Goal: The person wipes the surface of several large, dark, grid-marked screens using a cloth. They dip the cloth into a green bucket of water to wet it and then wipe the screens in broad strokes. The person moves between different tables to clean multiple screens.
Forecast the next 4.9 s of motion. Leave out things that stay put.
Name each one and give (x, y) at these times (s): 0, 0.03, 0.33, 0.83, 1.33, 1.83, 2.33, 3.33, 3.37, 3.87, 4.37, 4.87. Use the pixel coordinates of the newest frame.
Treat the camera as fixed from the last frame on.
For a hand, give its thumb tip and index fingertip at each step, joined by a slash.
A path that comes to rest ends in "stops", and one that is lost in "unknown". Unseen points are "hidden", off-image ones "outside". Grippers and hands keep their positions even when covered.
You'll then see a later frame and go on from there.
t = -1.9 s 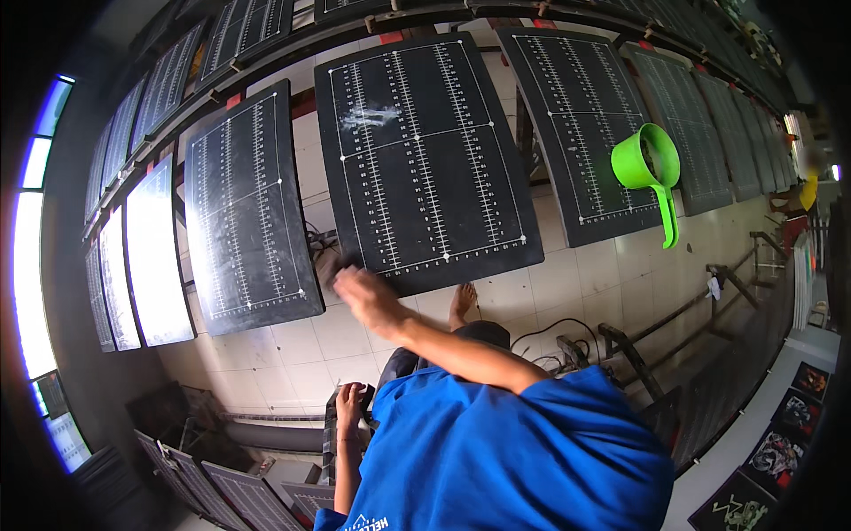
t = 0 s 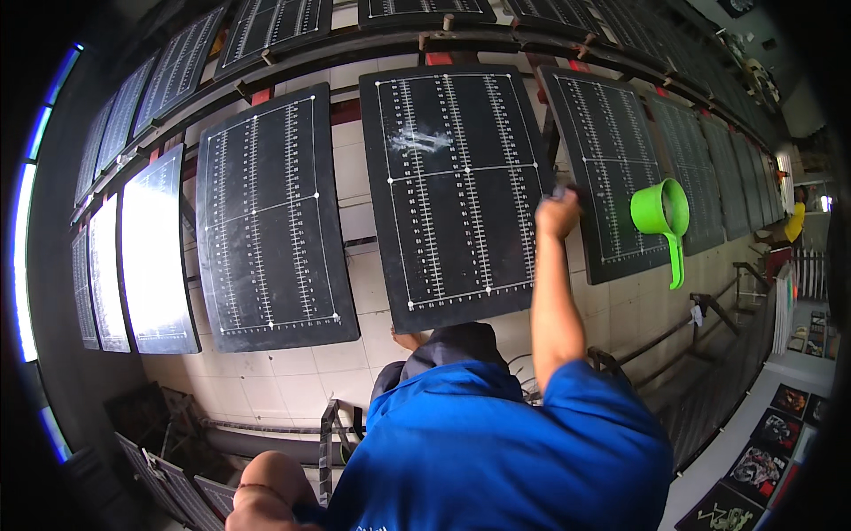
dark purple-gray cloth: (564, 190) (552, 184) (341, 244) (342, 154) (322, 144) (396, 74) (341, 141) (202, 380) (204, 381) (212, 368) (190, 297) (299, 122)
left hand: outside outside/(304, 530) (176, 353)/(206, 343) (289, 430)/(309, 442) (296, 441)/(308, 442) (350, 437)/(357, 438) (327, 420)/(333, 421) (249, 413)/(256, 413) (249, 417)/(257, 416) (246, 422)/(255, 421) (225, 405)/(234, 408) (84, 412)/(91, 406)
right hand: (557, 193)/(562, 187) (535, 182)/(539, 177) (366, 233)/(349, 218) (370, 150)/(363, 134) (331, 142)/(319, 136) (381, 77)/(380, 78) (344, 145)/(340, 138) (206, 372)/(196, 366) (207, 379)/(195, 372) (218, 378)/(211, 373) (201, 293)/(198, 288) (290, 134)/(296, 131)

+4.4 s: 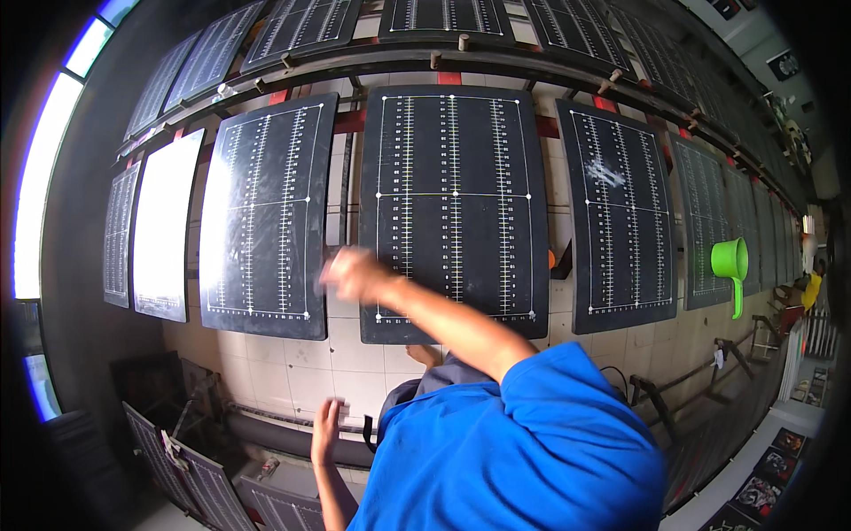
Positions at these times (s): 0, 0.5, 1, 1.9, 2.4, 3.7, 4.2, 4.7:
dark purple-gray cloth: (331, 269) (499, 118) (536, 94) (364, 95) (362, 375) (572, 344) (395, 310) (304, 274)
left hand: (336, 403)/(342, 406) (717, 404)/(700, 397) (387, 360)/(385, 345) (375, 453)/(382, 453) (380, 447)/(384, 445) (268, 382)/(276, 388) (268, 414)/(276, 417) (248, 398)/(256, 399)
right hand: (351, 268)/(346, 261) (487, 126)/(490, 125) (536, 96)/(541, 92) (367, 100)/(366, 89) (368, 373)/(358, 377) (567, 342)/(573, 341) (401, 310)/(403, 300) (307, 287)/(313, 268)

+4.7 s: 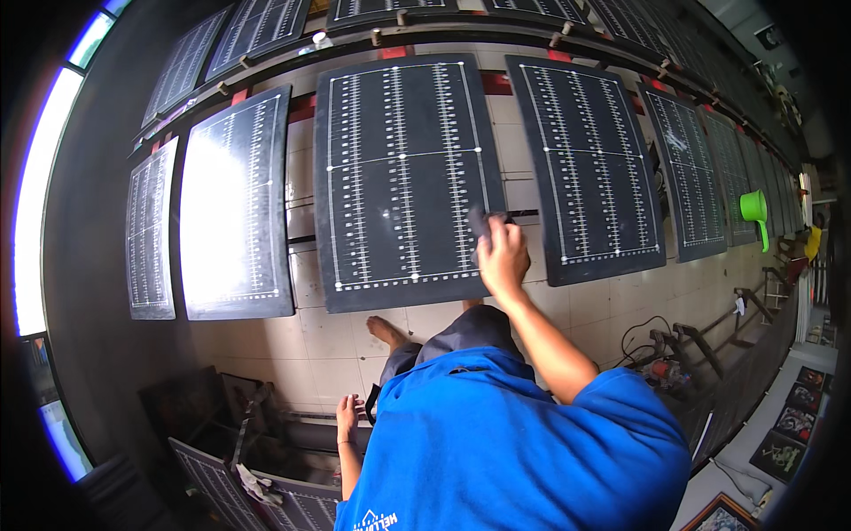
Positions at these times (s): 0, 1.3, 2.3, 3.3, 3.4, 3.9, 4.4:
dark purple-gray cloth: (483, 223) (454, 224) (377, 243) (300, 230) (390, 159) (315, 168) (284, 157)
left hand: (350, 394)/(358, 394) (280, 387)/(288, 389) (277, 342)/(286, 342) (254, 365)/(265, 368) (280, 396)/(285, 401) (272, 389)/(282, 393) (251, 388)/(263, 387)
right hand: (486, 236)/(497, 215) (458, 240)/(471, 223) (383, 265)/(378, 242) (305, 229)/(290, 210) (393, 160)/(395, 141) (321, 162)/(321, 148) (287, 150)/(282, 142)

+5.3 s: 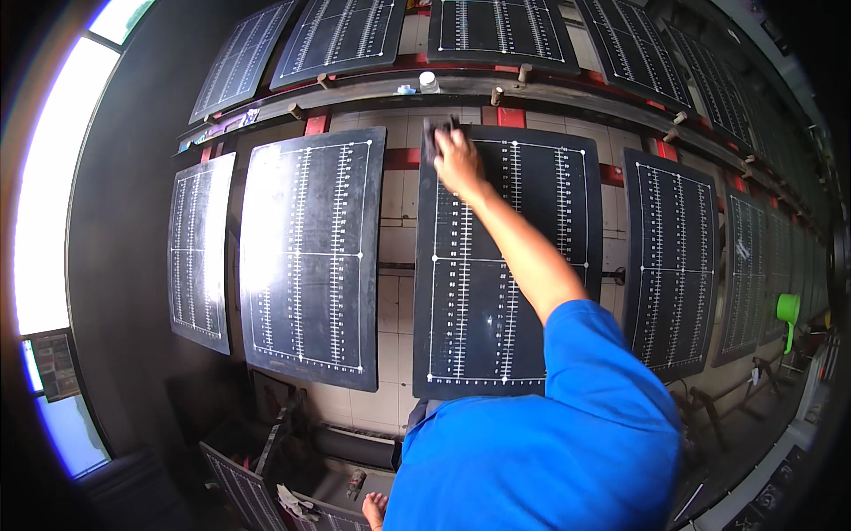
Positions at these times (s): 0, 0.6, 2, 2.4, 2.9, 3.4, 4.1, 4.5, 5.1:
dark purple-gray cloth: (439, 137) (487, 132) (372, 394) (367, 359) (368, 339) (342, 351) (386, 329) (299, 320) (346, 236)
left hand: (363, 489)/(370, 487) (363, 464)/(368, 464) (286, 409)/(292, 413) (296, 430)/(300, 437) (130, 457)/(143, 446) (105, 471)/(114, 464) (197, 376)/(200, 388) (227, 379)/(229, 389) (241, 401)/(243, 412)
right hand: (438, 157)/(440, 133) (491, 148)/(486, 130) (387, 387)/(393, 368) (379, 367)/(386, 345) (361, 352)/(366, 338) (342, 371)/(348, 359) (380, 333)/(393, 335) (312, 336)/(305, 319) (353, 258)/(354, 243)

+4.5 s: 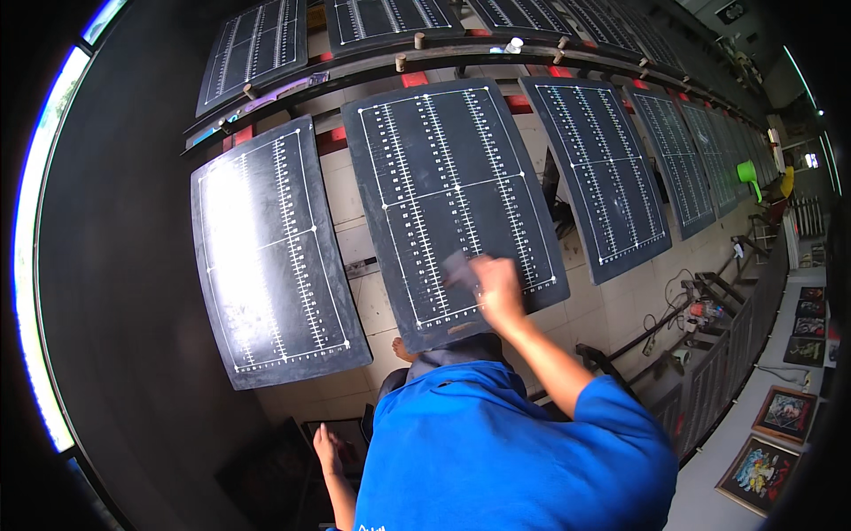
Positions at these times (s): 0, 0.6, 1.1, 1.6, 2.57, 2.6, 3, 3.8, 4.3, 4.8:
dark purple-gray cloth: (460, 271) (495, 167) (488, 103) (457, 88) (336, 154) (338, 134) (495, 84) (586, 269) (541, 261) (454, 299)
left hand: (323, 424)/(331, 435) (356, 441)/(364, 454) (368, 443)/(377, 448) (395, 465)/(402, 470) (391, 439)/(399, 440) (386, 438)/(395, 440) (390, 440)/(396, 444) (329, 414)/(337, 420) (333, 445)/(339, 450) (327, 432)/(336, 434)
right hand: (483, 281)/(472, 265) (508, 184)/(507, 171) (499, 119)/(499, 110) (467, 98)/(464, 89) (367, 158)/(351, 149) (367, 134)/(351, 123) (493, 99)/(506, 89) (575, 286)/(591, 272) (540, 274)/(546, 264) (463, 309)/(453, 300)

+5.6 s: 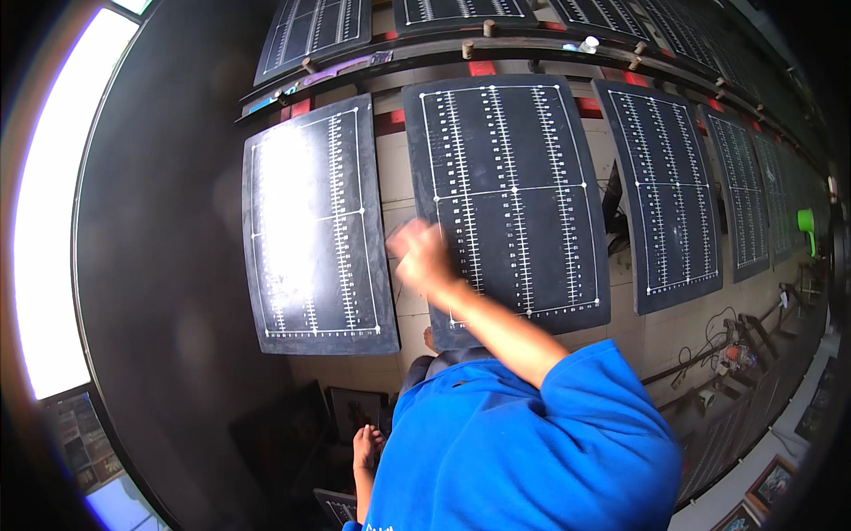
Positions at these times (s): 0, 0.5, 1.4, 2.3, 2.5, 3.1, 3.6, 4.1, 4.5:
dark purple-gray cloth: (399, 240) (566, 178) (238, 337) (395, 305) (241, 315) (234, 302) (276, 237) (350, 189) (280, 199)
left hand: (367, 423)/(373, 427) (360, 422)/(367, 426) (269, 389)/(276, 392) (242, 408)/(248, 411) (144, 328)/(146, 321) (76, 272)/(76, 275) (75, 279)/(77, 285) (76, 296)/(81, 306) (77, 300)/(83, 313)
right hand: (420, 242)/(413, 233) (563, 176)/(580, 159) (248, 343)/(236, 328) (393, 316)/(403, 303) (251, 322)/(249, 315) (241, 307)/(239, 302) (267, 243)/(267, 233) (332, 193)/(338, 196) (280, 210)/(279, 191)

